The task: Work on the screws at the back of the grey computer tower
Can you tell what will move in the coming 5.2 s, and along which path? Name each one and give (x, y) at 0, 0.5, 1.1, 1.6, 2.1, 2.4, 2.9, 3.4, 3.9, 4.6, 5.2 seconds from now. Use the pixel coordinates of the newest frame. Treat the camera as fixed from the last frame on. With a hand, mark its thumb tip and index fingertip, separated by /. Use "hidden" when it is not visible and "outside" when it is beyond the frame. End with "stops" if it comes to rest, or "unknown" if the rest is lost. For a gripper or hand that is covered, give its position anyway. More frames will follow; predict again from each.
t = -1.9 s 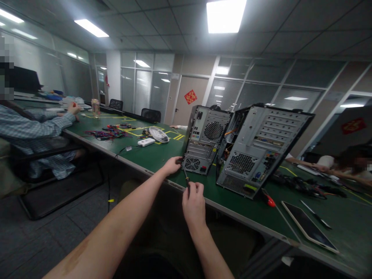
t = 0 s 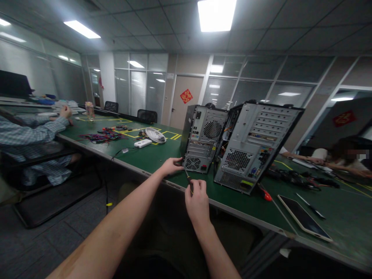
right hand: (190, 186)/(188, 183) (190, 185)/(189, 182) (189, 185)/(188, 182) (190, 185)/(189, 183) (189, 185)/(190, 182) (185, 189)/(186, 184) (184, 191)/(184, 185) (188, 186)/(190, 186) (189, 189)/(188, 182) (193, 188)/(191, 183) (191, 192)/(190, 185)

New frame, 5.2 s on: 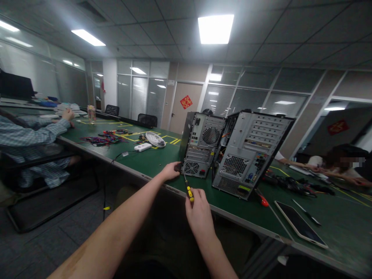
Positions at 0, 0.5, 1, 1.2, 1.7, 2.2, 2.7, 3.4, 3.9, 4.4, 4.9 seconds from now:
right hand: (190, 196)/(188, 189) (190, 202)/(189, 197) (189, 205)/(188, 198) (187, 205)/(186, 200) (188, 206)/(187, 198) (190, 204)/(188, 199) (188, 205)/(187, 200) (189, 205)/(187, 198) (190, 203)/(190, 201) (191, 204)/(190, 195) (190, 203)/(189, 197)

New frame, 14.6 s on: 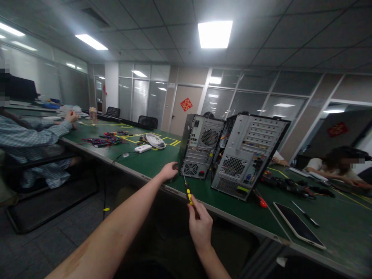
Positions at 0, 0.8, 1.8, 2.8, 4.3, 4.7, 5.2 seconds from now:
left hand: (176, 172)/(178, 164) (176, 172)/(178, 164) (176, 171)/(178, 164) (184, 177)/(182, 166) (176, 174)/(180, 165) stops

